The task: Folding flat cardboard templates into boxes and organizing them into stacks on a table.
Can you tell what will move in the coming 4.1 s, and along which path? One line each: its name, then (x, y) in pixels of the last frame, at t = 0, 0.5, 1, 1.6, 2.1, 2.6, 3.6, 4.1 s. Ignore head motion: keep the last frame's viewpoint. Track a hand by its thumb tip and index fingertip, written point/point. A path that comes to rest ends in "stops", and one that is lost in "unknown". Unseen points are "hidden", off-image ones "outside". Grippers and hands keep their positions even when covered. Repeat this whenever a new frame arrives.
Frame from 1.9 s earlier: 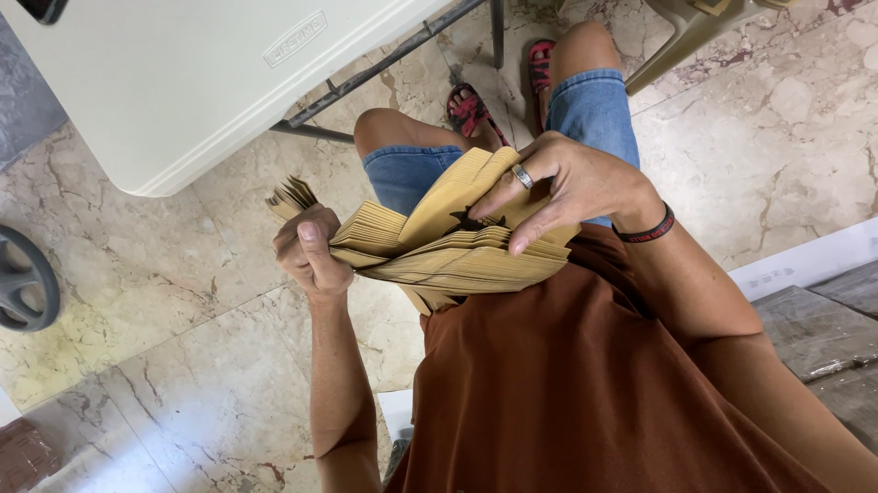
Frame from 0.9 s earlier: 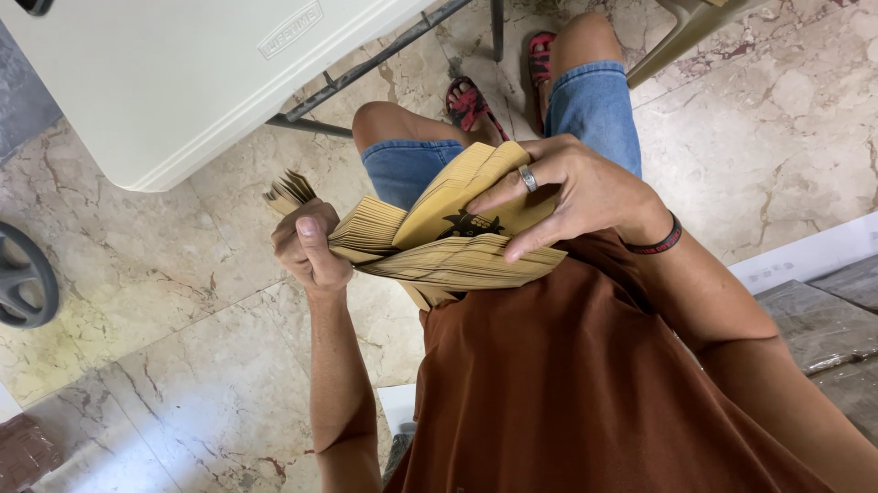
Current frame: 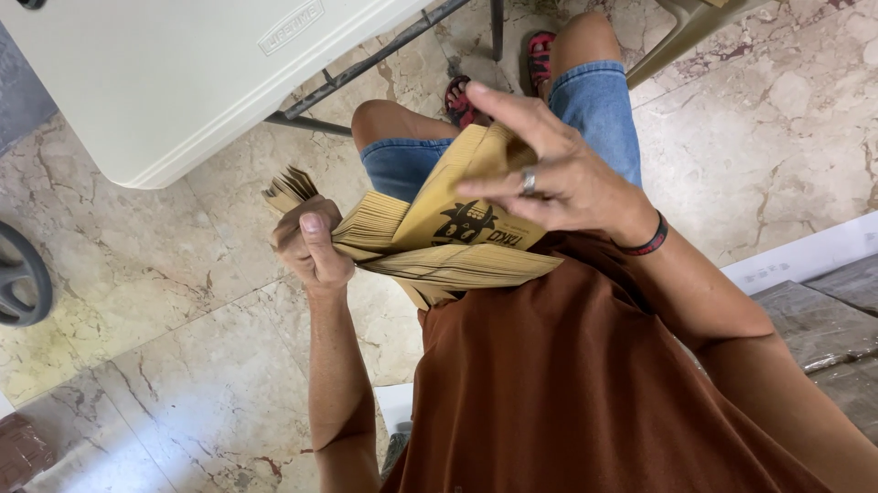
right hand: (491, 203)/(461, 187) (499, 262)/(458, 196) (500, 247)/(461, 193) (494, 273)/(449, 202) (496, 262)/(453, 202) (495, 253)/(455, 202) (484, 265)/(443, 206) (480, 244)/(448, 202)

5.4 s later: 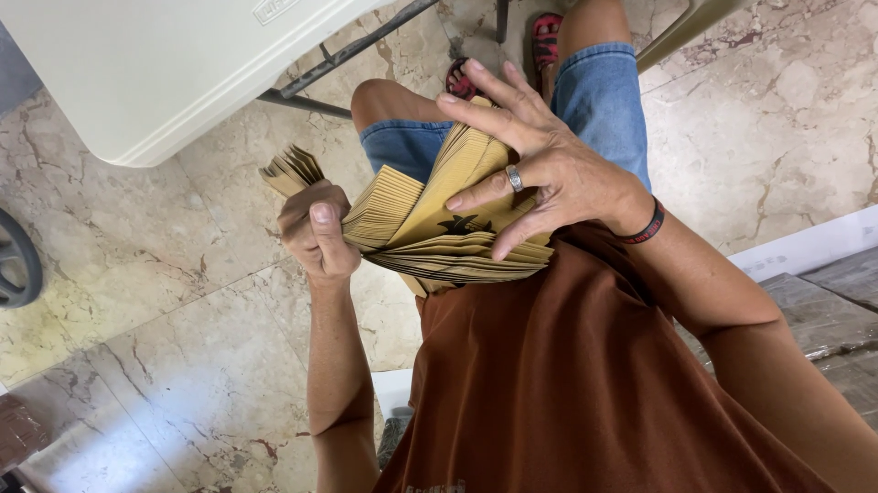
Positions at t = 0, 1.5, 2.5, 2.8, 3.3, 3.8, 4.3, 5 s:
right hand: (489, 259)/(446, 203) (479, 277)/(438, 212) (486, 265)/(443, 213) (489, 267)/(445, 216) (477, 228)/(448, 218) (466, 219)/(478, 223) (471, 218)/(467, 222) (486, 263)/(454, 223)

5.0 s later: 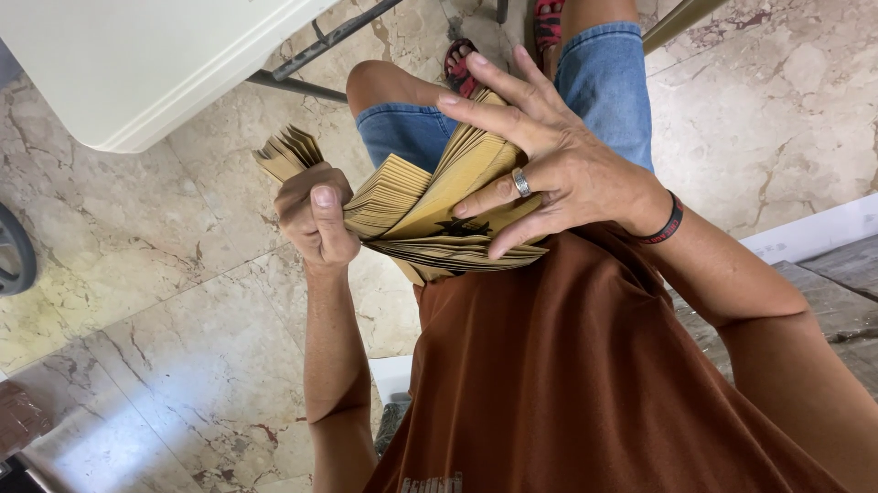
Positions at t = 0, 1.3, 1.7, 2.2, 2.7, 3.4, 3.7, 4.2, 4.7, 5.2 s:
stack of flat brown cardboard templates: (424, 210) (421, 207) (420, 205) (419, 195) (420, 171) (437, 169) (431, 177) (429, 189) stops
left hand: (324, 186)/(331, 223) (324, 184)/(332, 221) (324, 184)/(333, 219) (326, 163)/(333, 209) (342, 98)/(355, 159) (311, 86)/(315, 160) (290, 121)/(304, 186) (297, 135)/(302, 201) (300, 146)/(304, 205) (306, 136)/(311, 199)
right hand: (486, 254)/(452, 212) (477, 264)/(439, 212) (479, 252)/(441, 209) (477, 200)/(433, 199) (471, 180)/(451, 140) (473, 224)/(441, 146) (471, 224)/(429, 163) (482, 237)/(439, 178) (486, 240)/(443, 180) (464, 185)/(438, 191)

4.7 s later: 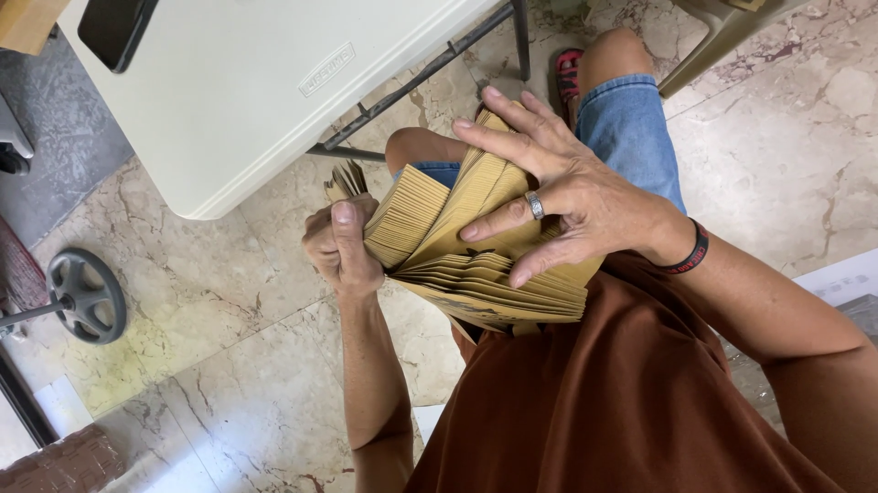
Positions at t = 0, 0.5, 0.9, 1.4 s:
right hand: (509, 283)/(466, 232) (487, 235)/(462, 241) (516, 316)/(467, 241) (517, 300)/(473, 239)

